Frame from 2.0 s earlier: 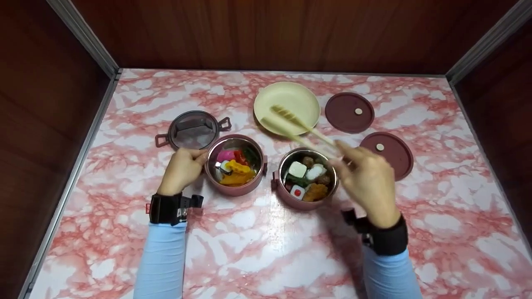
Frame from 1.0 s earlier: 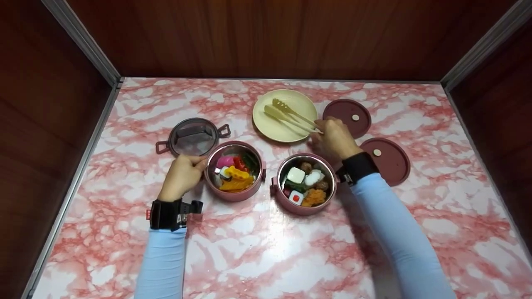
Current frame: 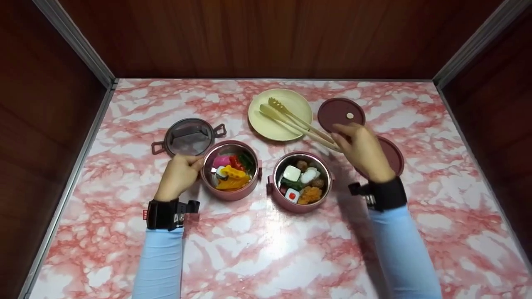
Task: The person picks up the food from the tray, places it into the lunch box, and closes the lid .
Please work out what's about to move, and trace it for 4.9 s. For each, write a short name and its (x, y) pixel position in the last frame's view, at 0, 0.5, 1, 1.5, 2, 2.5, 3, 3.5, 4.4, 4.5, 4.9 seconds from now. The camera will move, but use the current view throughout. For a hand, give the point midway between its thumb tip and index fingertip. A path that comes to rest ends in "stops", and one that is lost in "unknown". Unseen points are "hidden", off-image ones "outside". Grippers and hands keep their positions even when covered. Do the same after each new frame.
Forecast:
maroon round lid with white valve: (387, 156) (387, 156) (387, 156) (387, 156) (387, 156) (381, 159) (384, 160) (378, 144) (311, 171) (309, 170) (306, 172)
left hand: (209, 156) (210, 156) (209, 156) (208, 155) (213, 150) (270, 152) (276, 157) (285, 162) (284, 163) stops
right hand: (336, 128) (340, 158) (333, 171) (337, 171) (406, 155) (407, 162) (407, 163) (405, 147) (337, 157) (336, 156) (332, 160)

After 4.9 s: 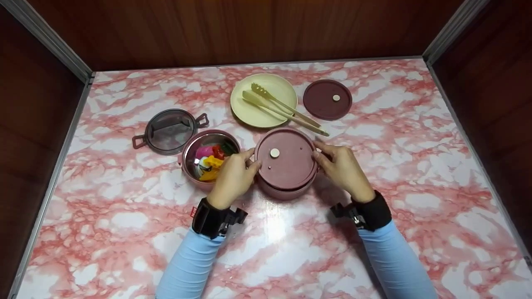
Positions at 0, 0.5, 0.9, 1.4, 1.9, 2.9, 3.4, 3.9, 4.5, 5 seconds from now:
left hand: (263, 152) (266, 158) (266, 158) (264, 150) (266, 151) (276, 165) stops
right hand: (316, 144) (316, 149) (315, 151) (317, 156) (318, 160) (311, 161) stops

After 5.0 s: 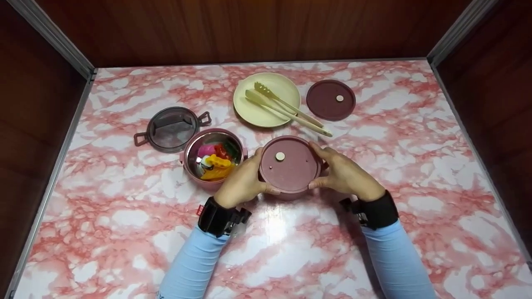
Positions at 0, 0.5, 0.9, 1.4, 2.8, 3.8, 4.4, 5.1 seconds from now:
maroon round lid with white valve: (331, 100) (331, 100) (331, 100) (331, 100) (331, 100) (330, 101) (352, 100) (280, 171)
left hand: (280, 168) (278, 163) (281, 163) (281, 162) (276, 161) (269, 159) (269, 160) (250, 139)
right hand: (312, 161) (309, 159) (301, 163) (302, 162) (358, 103) (357, 102) (379, 102) (305, 141)

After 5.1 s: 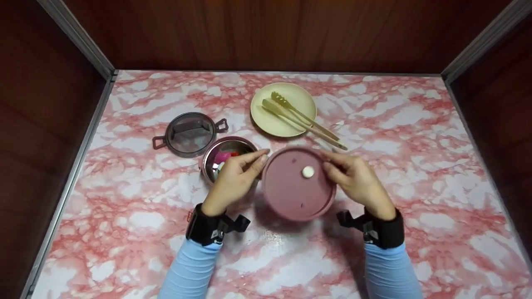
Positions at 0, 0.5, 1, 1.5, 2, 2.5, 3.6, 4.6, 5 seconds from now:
maroon round lid with white valve: (298, 184) (283, 178) (272, 157) (261, 164) (238, 152) (232, 161) stops
left hand: (271, 151) (265, 152) (249, 140) (239, 151) (214, 148) (210, 153) (211, 154) (228, 161) (229, 161)
right hand: (324, 155) (312, 156) (308, 158) (298, 159) (267, 135) (263, 150) (263, 152) (247, 157) (248, 158)

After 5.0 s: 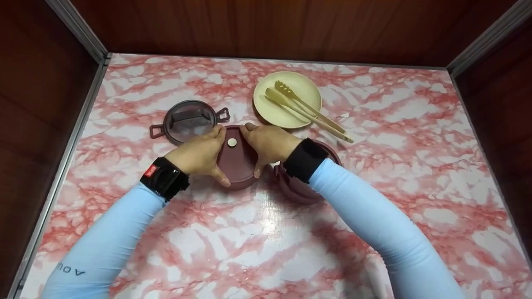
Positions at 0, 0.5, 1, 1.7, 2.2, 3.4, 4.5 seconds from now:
left hand: (232, 152) (231, 149) (223, 149) (224, 149) (231, 149) (220, 152) (217, 156)
right hand: (252, 149) (253, 146) (263, 150) (259, 142) (252, 147) (262, 142) (265, 147)

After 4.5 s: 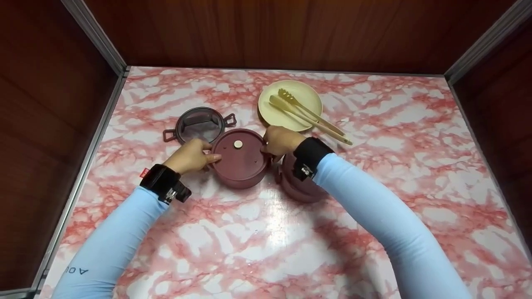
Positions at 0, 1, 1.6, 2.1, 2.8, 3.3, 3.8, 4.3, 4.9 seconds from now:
maroon round lid with white valve: (239, 154) (240, 153) (273, 119) (314, 152) (318, 158) stops
pink lunch box tier with colorful food: (239, 162) (240, 161) (273, 129) (315, 159) (317, 165) stops
left hand: (224, 157) (225, 153) (247, 116) (291, 144) (296, 152) (295, 153) (297, 155) (296, 153) (289, 158)
right hand: (268, 149) (267, 146) (302, 101) (345, 133) (348, 145) (349, 151) (348, 151) (351, 150) (352, 157)

